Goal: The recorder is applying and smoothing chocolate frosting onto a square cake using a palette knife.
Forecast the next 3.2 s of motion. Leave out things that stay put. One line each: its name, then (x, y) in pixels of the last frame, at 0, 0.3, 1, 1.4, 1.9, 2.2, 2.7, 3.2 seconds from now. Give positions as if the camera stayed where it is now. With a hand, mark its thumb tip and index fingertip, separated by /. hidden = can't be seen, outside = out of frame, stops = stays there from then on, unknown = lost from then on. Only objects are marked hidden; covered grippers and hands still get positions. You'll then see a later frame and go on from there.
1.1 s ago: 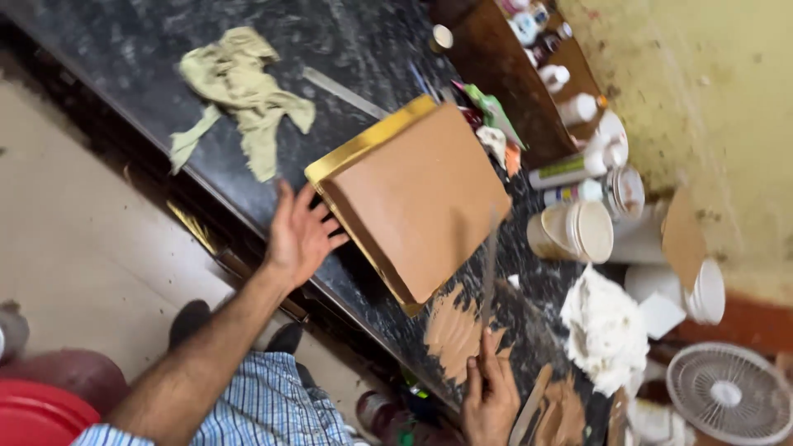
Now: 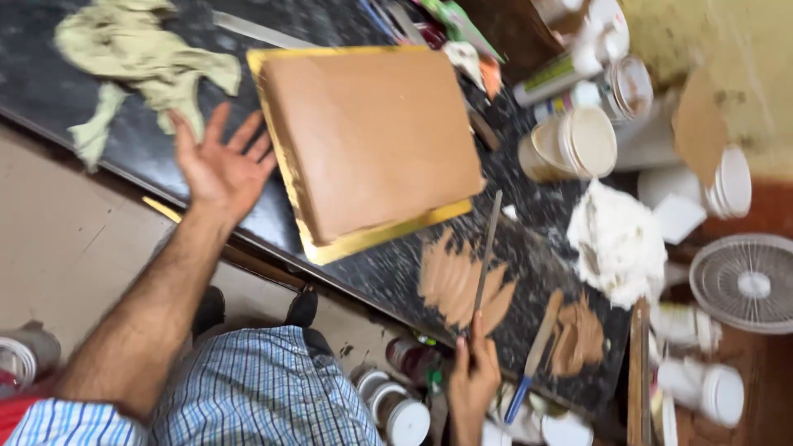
square chocolate-frosted cake on gold board: (368, 146) (383, 107) (339, 119) (344, 123) (383, 143) (385, 123) (359, 134) (364, 132)
long steel palette knife with black handle: (483, 279) (406, 286) (369, 158) (385, 241) (464, 280) (439, 290) (379, 196) (391, 258)
left hand: (171, 114)/(232, 105) (200, 140)/(267, 125) (174, 110)/(245, 101) (167, 110)/(243, 98) (200, 138)/(249, 123) (218, 154)/(275, 141) (172, 112)/(249, 94) (178, 107)/(251, 95)
right hand: (456, 341)/(472, 313) (406, 332)/(419, 302) (413, 204)/(384, 170) (434, 289)/(406, 259) (443, 333)/(454, 306) (429, 327)/(441, 304) (424, 249)/(402, 216) (448, 307)/(418, 277)

